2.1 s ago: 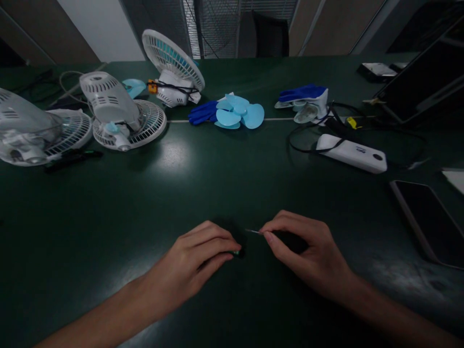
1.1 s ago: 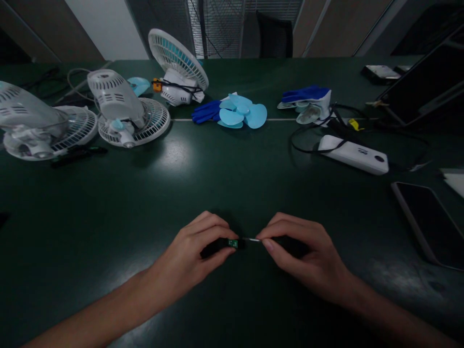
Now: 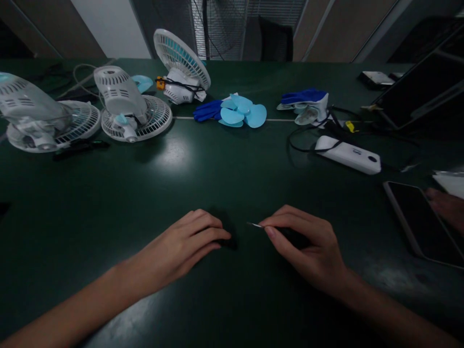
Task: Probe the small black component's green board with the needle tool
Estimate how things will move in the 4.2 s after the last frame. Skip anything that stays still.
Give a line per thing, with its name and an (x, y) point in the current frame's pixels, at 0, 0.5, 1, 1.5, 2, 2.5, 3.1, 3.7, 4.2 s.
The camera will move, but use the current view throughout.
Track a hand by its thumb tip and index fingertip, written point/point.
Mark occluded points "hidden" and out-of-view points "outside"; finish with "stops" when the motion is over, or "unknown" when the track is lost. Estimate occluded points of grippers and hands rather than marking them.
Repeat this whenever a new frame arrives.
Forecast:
small black component with green board: (228, 242) (143, 177) (142, 177) (142, 177) (142, 177) (142, 177) (143, 179) stops
left hand: (214, 246)/(234, 238) (140, 184)/(142, 176) (133, 184)/(127, 178) (118, 187)/(114, 184) (114, 178)/(113, 170) (126, 183)/(124, 170) (145, 185)/(144, 175) stops

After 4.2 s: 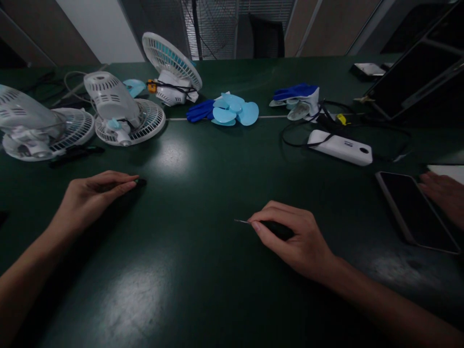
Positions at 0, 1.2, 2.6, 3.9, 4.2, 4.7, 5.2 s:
small black component with green board: (139, 183) (178, 205) (236, 228) (237, 230) (239, 230) (215, 237) (139, 205)
needle tool with dark handle: (265, 225) (264, 225) (270, 230) (270, 237) (274, 228) (287, 205) (284, 209)
left hand: (135, 187)/(135, 178) (177, 206)/(176, 205) (237, 234)/(241, 228) (240, 238)/(243, 229) (240, 240)/(245, 231) (207, 243)/(220, 232) (133, 215)/(140, 200)
right hand: (257, 226)/(249, 227) (256, 226)/(248, 227) (264, 233)/(257, 235) (261, 239)/(249, 235) (266, 230)/(255, 225) (284, 205)/(272, 199) (280, 210)/(267, 202)

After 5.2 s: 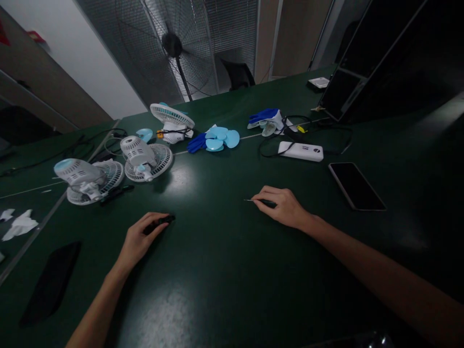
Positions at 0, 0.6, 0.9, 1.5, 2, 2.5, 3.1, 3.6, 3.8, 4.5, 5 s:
small black component with green board: (168, 219) (168, 220) (168, 220) (168, 220) (168, 220) (168, 220) (168, 219) (169, 220) (169, 219) (170, 220) (195, 225)
left hand: (167, 226)/(168, 217) (156, 221)/(157, 215) (156, 219)/(152, 210) (153, 218)/(153, 210) (152, 223)/(153, 217) (164, 218)/(163, 212) (166, 222)/(165, 217) (167, 226)/(166, 220) (167, 225)/(166, 220) (168, 225)/(167, 219) (191, 231)/(193, 225)

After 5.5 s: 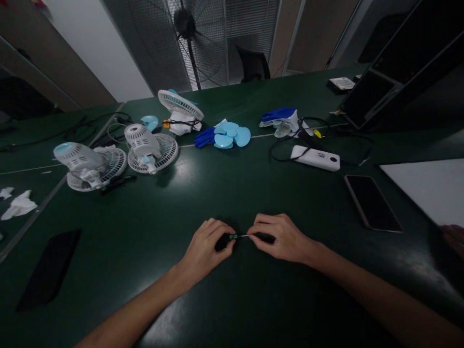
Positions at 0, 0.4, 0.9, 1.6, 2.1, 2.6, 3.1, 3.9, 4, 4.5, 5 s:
small black component with green board: (233, 237) (231, 239) (229, 240) (164, 201) (163, 201) (163, 201) (163, 201) (166, 199) (166, 199) (166, 202) (176, 198)
needle tool with dark handle: (257, 237) (254, 236) (260, 221) (259, 222) (259, 221) (259, 223) (258, 222) (258, 222) (258, 222) (256, 228) (255, 231)
left hand: (233, 242)/(236, 237) (233, 242)/(235, 238) (226, 246)/(232, 240) (165, 208)/(162, 198) (153, 207)/(149, 205) (152, 205)/(147, 203) (156, 204)/(153, 198) (165, 202)/(163, 197) (164, 202)/(162, 198) (165, 203)/(163, 200) (178, 202)/(180, 194)
right hand: (253, 238)/(247, 236) (249, 237)/(242, 235) (255, 223)/(249, 221) (254, 222)/(248, 221) (255, 223)/(248, 221) (255, 224)/(249, 222) (254, 225)/(247, 222) (253, 225)/(247, 223) (253, 226)/(247, 223) (252, 231)/(245, 226) (251, 235)/(246, 230)

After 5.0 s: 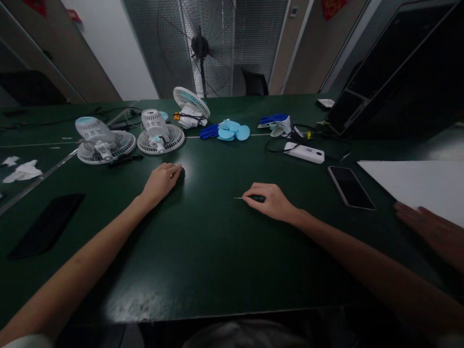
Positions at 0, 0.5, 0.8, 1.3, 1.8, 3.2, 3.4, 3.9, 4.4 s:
small black component with green board: (181, 171) (225, 194) (233, 195) (232, 196) (234, 196) (234, 198) (234, 205) (175, 169) (175, 169)
needle tool with dark handle: (250, 198) (250, 196) (251, 196) (252, 196) (253, 192) (254, 191) (258, 186) stops
left hand: (184, 172)/(185, 169) (227, 197)/(231, 194) (230, 203)/(235, 188) (229, 199)/(232, 196) (229, 200)/(232, 196) (229, 203)/(233, 198) (227, 209)/(234, 204) (175, 175)/(174, 169) (165, 169)/(166, 168)
right hand: (247, 201)/(242, 198) (246, 199)/(242, 198) (246, 197)/(242, 197) (247, 199)/(243, 199) (249, 193)/(245, 195) (250, 191)/(244, 192) (254, 186)/(248, 187) stops

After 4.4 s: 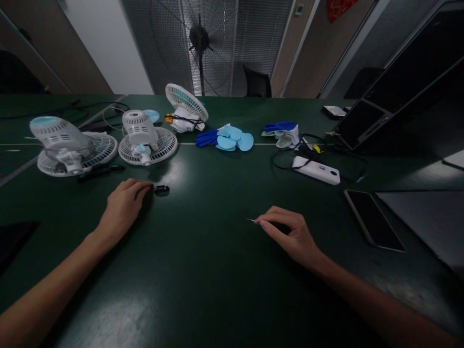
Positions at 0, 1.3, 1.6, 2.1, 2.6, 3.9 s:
small black component with green board: (162, 189) (162, 189) (162, 189) (164, 188) (164, 189) (233, 229)
left hand: (149, 190)/(152, 186) (156, 187)/(156, 181) (153, 188)/(156, 182) (163, 191)/(163, 186) (163, 191)/(163, 185) (234, 234)/(238, 228)

